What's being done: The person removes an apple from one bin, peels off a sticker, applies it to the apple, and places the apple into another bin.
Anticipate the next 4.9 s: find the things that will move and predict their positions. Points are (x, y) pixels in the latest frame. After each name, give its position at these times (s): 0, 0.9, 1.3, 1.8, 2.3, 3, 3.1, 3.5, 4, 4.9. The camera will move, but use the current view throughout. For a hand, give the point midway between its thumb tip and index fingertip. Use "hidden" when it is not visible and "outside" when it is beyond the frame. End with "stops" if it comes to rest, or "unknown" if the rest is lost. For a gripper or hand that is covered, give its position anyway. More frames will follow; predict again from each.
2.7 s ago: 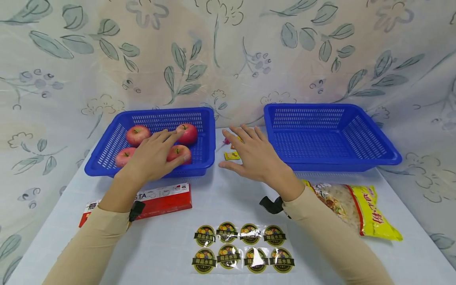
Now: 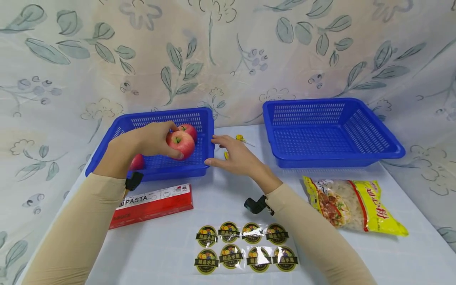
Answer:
red apple: (181, 144) (218, 160) (232, 166) (241, 175) stops
left hand: (181, 145) (216, 159) (231, 167) (239, 177) (238, 179) (223, 198) (221, 206) (214, 226) (212, 237) (215, 229)
right hand: (210, 150) (230, 159) (244, 168) (252, 175) (250, 179) (254, 178) (251, 183) (239, 204) (228, 222) (230, 224)

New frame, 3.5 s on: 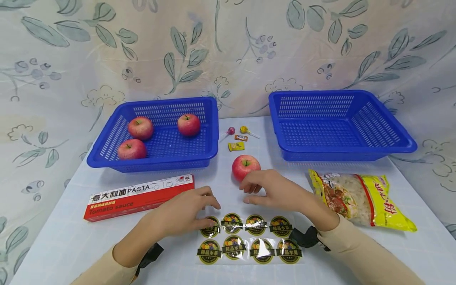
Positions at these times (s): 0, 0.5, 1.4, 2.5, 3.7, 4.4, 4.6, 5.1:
round black and gold sticker: (232, 222) (232, 222) (232, 223) (237, 198) (246, 180) stops
left hand: (218, 219) (216, 230) (219, 223) (231, 204) (237, 184) (238, 181) (239, 175) (240, 175)
right hand: (244, 198) (233, 216) (235, 218) (247, 202) (258, 180) (254, 176) stops

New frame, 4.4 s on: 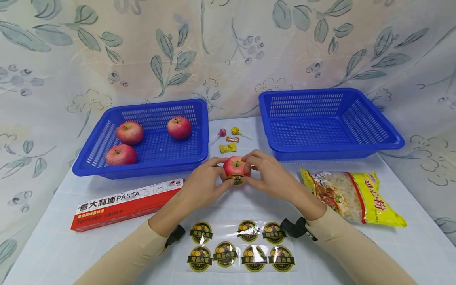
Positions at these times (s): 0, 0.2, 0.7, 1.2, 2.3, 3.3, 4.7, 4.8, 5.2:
red apple: (237, 169) (235, 169) (236, 169) (236, 169) (238, 170) (259, 172) (286, 106) (285, 107) (284, 117)
round black and gold sticker: (237, 180) (237, 182) (238, 181) (239, 182) (239, 179) (262, 183) (288, 110) (288, 112) (286, 122)
left hand: (230, 183) (231, 177) (231, 177) (231, 177) (229, 179) (240, 166) (274, 154) stops
right hand: (246, 178) (245, 176) (246, 177) (246, 176) (245, 172) (261, 175) (286, 105) (287, 107) (287, 117)

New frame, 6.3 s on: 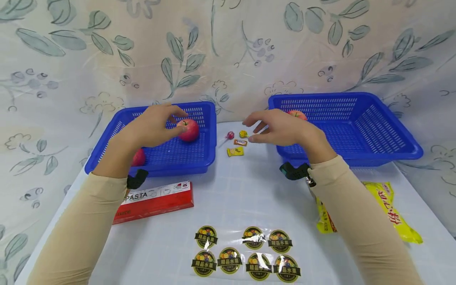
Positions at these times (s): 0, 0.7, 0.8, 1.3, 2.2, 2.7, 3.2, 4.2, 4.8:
red apple: (137, 158) (137, 158) (137, 158) (137, 158) (130, 154) (152, 142) (198, 160) (242, 182) (244, 183)
left hand: (187, 123) (139, 131) (136, 132) (129, 144) (134, 149) (154, 138) (199, 156) (240, 182) (232, 186)
right hand: (248, 133) (211, 149) (211, 149) (211, 148) (210, 148) (209, 146) (214, 159) (251, 182) (256, 180)

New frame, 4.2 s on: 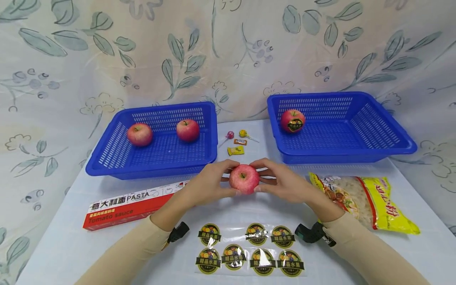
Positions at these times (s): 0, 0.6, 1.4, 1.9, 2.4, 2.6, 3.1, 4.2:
round black and gold sticker: (209, 235) (209, 235) (209, 235) (209, 235) (211, 229) (212, 229) (217, 221) (244, 201)
left hand: (242, 180) (234, 184) (208, 230) (206, 236) (206, 235) (206, 235) (209, 233) (237, 205)
right hand: (253, 179) (258, 178) (241, 201) (226, 221) (221, 227) (222, 226) (229, 219) (254, 202)

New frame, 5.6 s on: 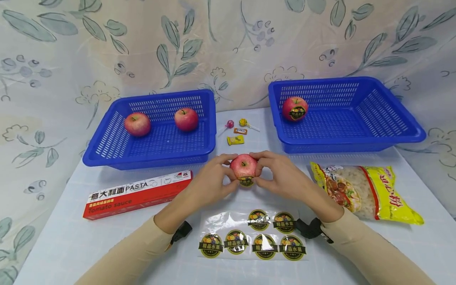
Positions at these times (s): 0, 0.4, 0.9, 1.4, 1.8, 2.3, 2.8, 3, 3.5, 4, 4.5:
red apple: (244, 168) (244, 167) (244, 168) (244, 169) (244, 168) (246, 170) (275, 176) (297, 166) (329, 120) (326, 94) (325, 94)
round black and gold sticker: (246, 181) (246, 182) (246, 181) (246, 180) (245, 179) (248, 181) (277, 189) (300, 180) (332, 130) (327, 100) (326, 99)
left hand: (239, 184) (239, 181) (237, 180) (237, 184) (238, 183) (236, 181) (254, 165) (272, 154) (291, 153) (289, 144) (288, 137)
right hand: (258, 180) (255, 177) (256, 179) (257, 179) (253, 173) (249, 172) (277, 177) (297, 168) (332, 121) (328, 94) (329, 92)

